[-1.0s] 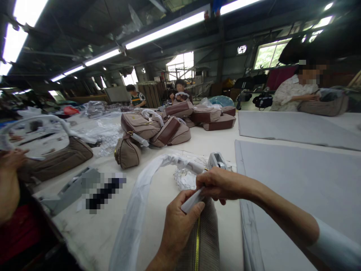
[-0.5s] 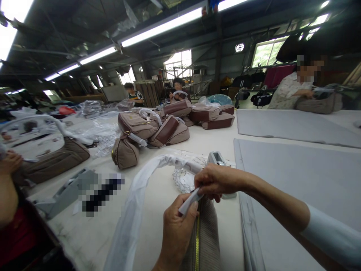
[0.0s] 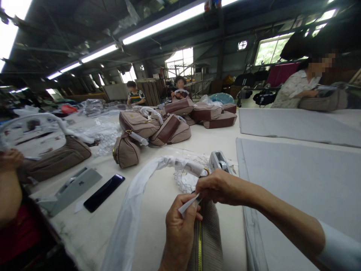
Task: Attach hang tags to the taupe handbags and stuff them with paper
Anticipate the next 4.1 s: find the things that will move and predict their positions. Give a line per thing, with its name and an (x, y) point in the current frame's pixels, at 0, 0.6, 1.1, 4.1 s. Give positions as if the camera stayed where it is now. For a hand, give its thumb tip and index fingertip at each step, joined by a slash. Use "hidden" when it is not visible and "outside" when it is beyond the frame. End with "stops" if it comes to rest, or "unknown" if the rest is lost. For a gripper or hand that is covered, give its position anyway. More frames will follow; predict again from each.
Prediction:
taupe handbag with wrapped strap: (204, 239) (205, 242) (205, 243) (201, 246)
small white paper sleeve: (189, 204) (191, 207) (190, 209) (204, 213)
left hand: (195, 201)/(195, 198) (197, 203)/(198, 202) (183, 196)/(193, 198) (203, 212)/(205, 211)

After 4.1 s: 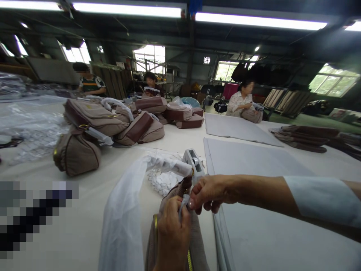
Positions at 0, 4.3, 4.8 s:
taupe handbag with wrapped strap: (183, 237) (192, 257) (163, 258)
left hand: (183, 205)/(186, 204) outside/(202, 262) (151, 234)/(155, 217)

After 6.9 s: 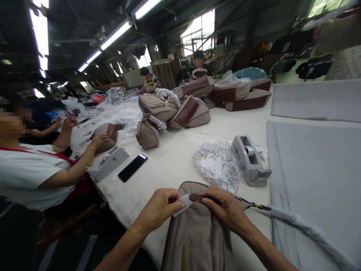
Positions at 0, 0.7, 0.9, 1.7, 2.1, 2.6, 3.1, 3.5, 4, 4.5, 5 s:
taupe handbag with wrapped strap: (197, 235) (200, 235) (199, 236) (196, 236) (194, 234) (188, 234) (179, 238) (178, 237) (176, 238) (177, 242) (178, 245)
small white paper sleeve: (181, 204) (184, 204) (189, 200) (193, 194) (192, 192) (185, 192) (174, 195) (174, 193) (173, 195) (170, 199) (172, 204)
left hand: (186, 204)/(182, 210) (188, 207)/(184, 211) (193, 199)/(189, 206) (197, 193)/(193, 196) (198, 194)/(193, 195) (188, 193)/(185, 197) (176, 198)/(175, 201) (175, 199)/(175, 201) (174, 200)/(177, 198) (173, 202)/(176, 202) (171, 205)/(177, 205)
right hand: (203, 198)/(198, 199) (203, 200)/(198, 200) (200, 202)/(196, 202) (200, 199)/(203, 202) (197, 197)/(200, 203) (192, 199)/(192, 200) (183, 201)/(177, 197) (181, 199)/(181, 203) (179, 198)/(183, 204) (180, 206)/(174, 201) (178, 204)/(176, 207)

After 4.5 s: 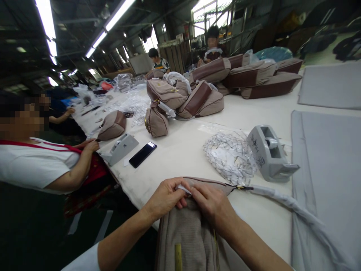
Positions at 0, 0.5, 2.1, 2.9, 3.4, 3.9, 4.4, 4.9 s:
taupe handbag with wrapped strap: (192, 232) (193, 234) (203, 203) (196, 215) (196, 227) (193, 224) (196, 224) (197, 227)
small white paper sleeve: hidden hidden (241, 210) (239, 212) (234, 215) (230, 212) (233, 212) (234, 212)
small white paper sleeve: (183, 189) (186, 194) (189, 191) (187, 194) (194, 195) stops
piece of clear tape: hidden hidden hidden (291, 191) (201, 191) hidden hidden hidden
left hand: (186, 191)/(190, 191) (185, 195)/(191, 195) (196, 190)/(185, 199) (193, 195)/(186, 202) (189, 201)/(190, 204) (189, 202)/(192, 201) (190, 205)/(192, 199) (189, 200)/(194, 199)

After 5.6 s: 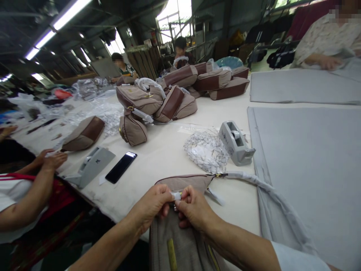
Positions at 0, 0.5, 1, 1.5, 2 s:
taupe handbag with wrapped strap: (180, 232) (179, 234) (177, 232) (178, 227) (180, 223)
small white paper sleeve: (175, 196) (175, 197) (174, 195) (171, 194) (166, 204)
left hand: (176, 194)/(170, 199) (178, 197)/(176, 196) (177, 196)/(177, 194) (176, 193)/(173, 206) (172, 200)/(176, 204)

